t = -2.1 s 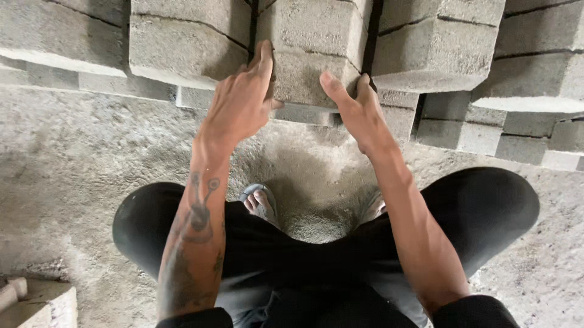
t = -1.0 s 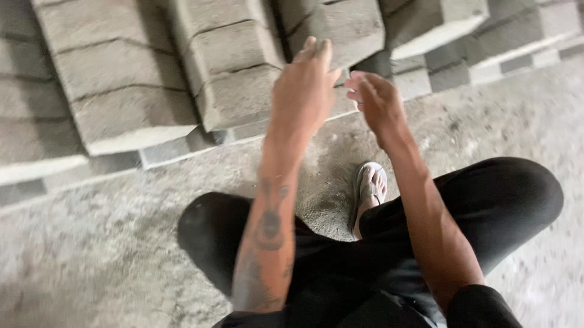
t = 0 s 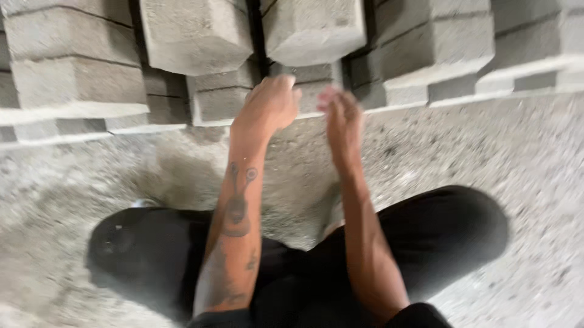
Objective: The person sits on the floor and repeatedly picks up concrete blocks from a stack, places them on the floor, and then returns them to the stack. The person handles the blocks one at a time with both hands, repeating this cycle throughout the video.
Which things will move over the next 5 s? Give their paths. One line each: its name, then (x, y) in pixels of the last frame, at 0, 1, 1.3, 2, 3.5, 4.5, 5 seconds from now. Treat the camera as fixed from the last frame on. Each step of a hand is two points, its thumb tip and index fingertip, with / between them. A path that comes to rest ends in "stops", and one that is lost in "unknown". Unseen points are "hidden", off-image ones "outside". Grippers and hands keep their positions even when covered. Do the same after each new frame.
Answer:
hexagonal concrete block: (438, 56) (438, 56) (438, 56) (438, 56) (395, 82) (200, 85) (200, 75)
left hand: (298, 85)/(289, 85) (311, 98)/(311, 110) (327, 100)/(330, 115) (356, 77)/(347, 91) (406, 81)/(351, 67) (148, 95)/(131, 89) (154, 78)/(136, 73)
right hand: (331, 98)/(321, 90) (345, 121)/(337, 108) (358, 112)/(354, 108) (432, 81)/(418, 80) (442, 80)/(467, 65) (202, 94)/(239, 77) (208, 79)/(239, 67)

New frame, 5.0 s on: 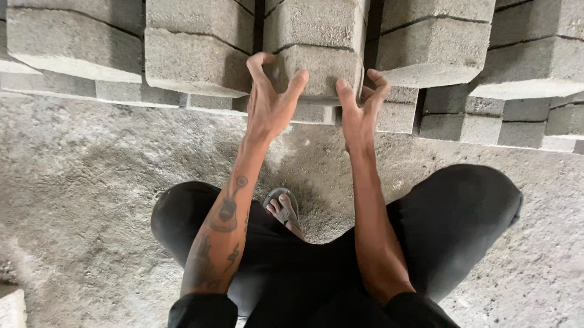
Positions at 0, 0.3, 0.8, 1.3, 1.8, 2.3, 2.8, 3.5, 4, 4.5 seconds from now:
left hand: (304, 74)/(273, 62) (298, 65)/(269, 52) (298, 62)/(272, 45) (317, 74)/(275, 39) (289, 97)/(275, 51) (287, 91)/(275, 38) (288, 95)/(275, 39) (288, 98)/(270, 55) (287, 93)/(271, 47) (290, 95)/(268, 47)
right hand: (343, 83)/(367, 75) (337, 84)/(367, 71) (339, 82)/(365, 69) (343, 93)/(368, 70) (330, 105)/(371, 65) (331, 102)/(366, 61) (330, 99)/(369, 61) (328, 103)/(366, 70) (327, 100)/(367, 71) (331, 99)/(368, 68)

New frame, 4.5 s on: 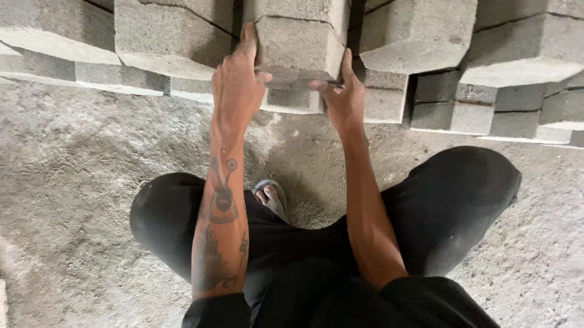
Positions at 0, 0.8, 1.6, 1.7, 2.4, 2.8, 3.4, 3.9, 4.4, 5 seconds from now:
hexagonal concrete block: (299, 49) (282, 57) stops
left hand: (270, 77)/(246, 24) (446, 97)/(441, 57) (402, 128)/(389, 127) (397, 131)/(381, 127) (374, 97)/(385, 86) (367, 97)/(377, 83) (364, 90)/(376, 66) (365, 88)/(372, 59) (367, 90)/(376, 63) (515, 118)/(516, 112)
right hand: (312, 80)/(352, 51) (474, 123)/(470, 114) (439, 115)/(432, 102) (445, 116)/(439, 103) (429, 107)/(425, 88) (409, 92)/(416, 70) (406, 83)/(400, 72) (382, 90)/(399, 71) (381, 93)/(377, 83) (469, 159)/(477, 170)

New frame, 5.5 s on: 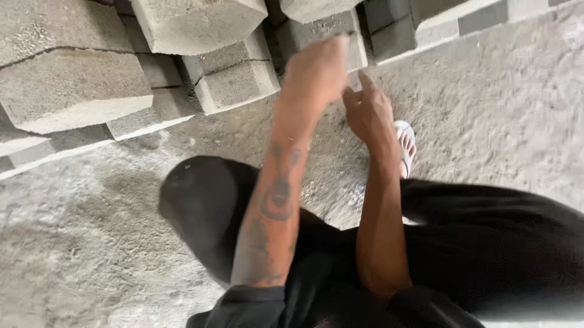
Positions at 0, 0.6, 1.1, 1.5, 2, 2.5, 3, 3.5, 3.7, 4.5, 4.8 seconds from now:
hexagonal concrete block: (449, 9) (449, 9) (449, 9) (449, 9) (449, 9) (449, 9) (449, 9) (449, 9) (449, 9) outside outside
left hand: (332, 72)/(341, 56) (316, 49)/(315, 18) (319, 74)/(317, 70) (297, 59)/(303, 58) (279, 52)/(290, 41) (290, 51)/(292, 45) (293, 52)/(301, 50) (305, 50)/(311, 59) (395, 27)/(367, 29) outside outside
right hand: (350, 92)/(359, 72) (349, 65)/(356, 39) (348, 64)/(358, 30) (349, 50)/(363, 14) (314, 42)/(316, 22) (319, 49)/(318, 33) (325, 41)/(328, 21) (351, 33)/(349, 18) (411, 32)/(402, 33) outside outside

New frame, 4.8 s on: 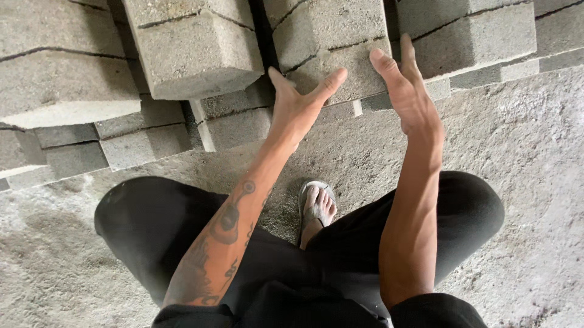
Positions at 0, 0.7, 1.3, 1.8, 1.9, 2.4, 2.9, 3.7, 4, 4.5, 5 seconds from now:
hexagonal concrete block: (338, 75) (259, 110) (90, 136) (97, 127) (95, 125) (95, 126) (96, 125) (104, 125) stops
left hand: (341, 73)/(266, 71) (213, 141)/(165, 113) outside outside outside outside outside outside outside outside outside
right hand: (378, 50)/(407, 32) (247, 112)/(306, 69) (28, 160)/(124, 105) (28, 144)/(121, 95) (25, 142)/(119, 93) (3, 143)/(115, 94) (20, 148)/(115, 95) (27, 136)/(116, 87) (28, 133)/(114, 84) (29, 130)/(109, 83) (16, 130)/(107, 82)

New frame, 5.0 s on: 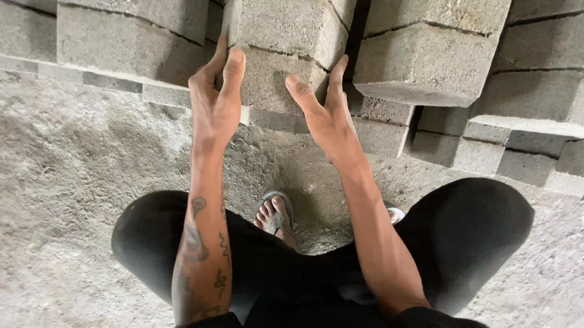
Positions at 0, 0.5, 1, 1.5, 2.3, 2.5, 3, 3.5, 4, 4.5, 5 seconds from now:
hexagonal concrete block: hidden hidden hidden hidden outside outside outside outside outside (522, 178) (426, 129)
left hand: (236, 54)/(231, 31) (233, 57)/(240, 32) (348, 69)/(339, 39) outside outside outside outside outside outside (573, 210)/(475, 164) (451, 146)/(387, 116)
right hand: (292, 77)/(347, 57) (287, 83)/(346, 59) (349, 130)/(367, 98) (511, 201)/(507, 193) outside outside outside outside outside outside/(570, 158) (495, 145)/(498, 117)

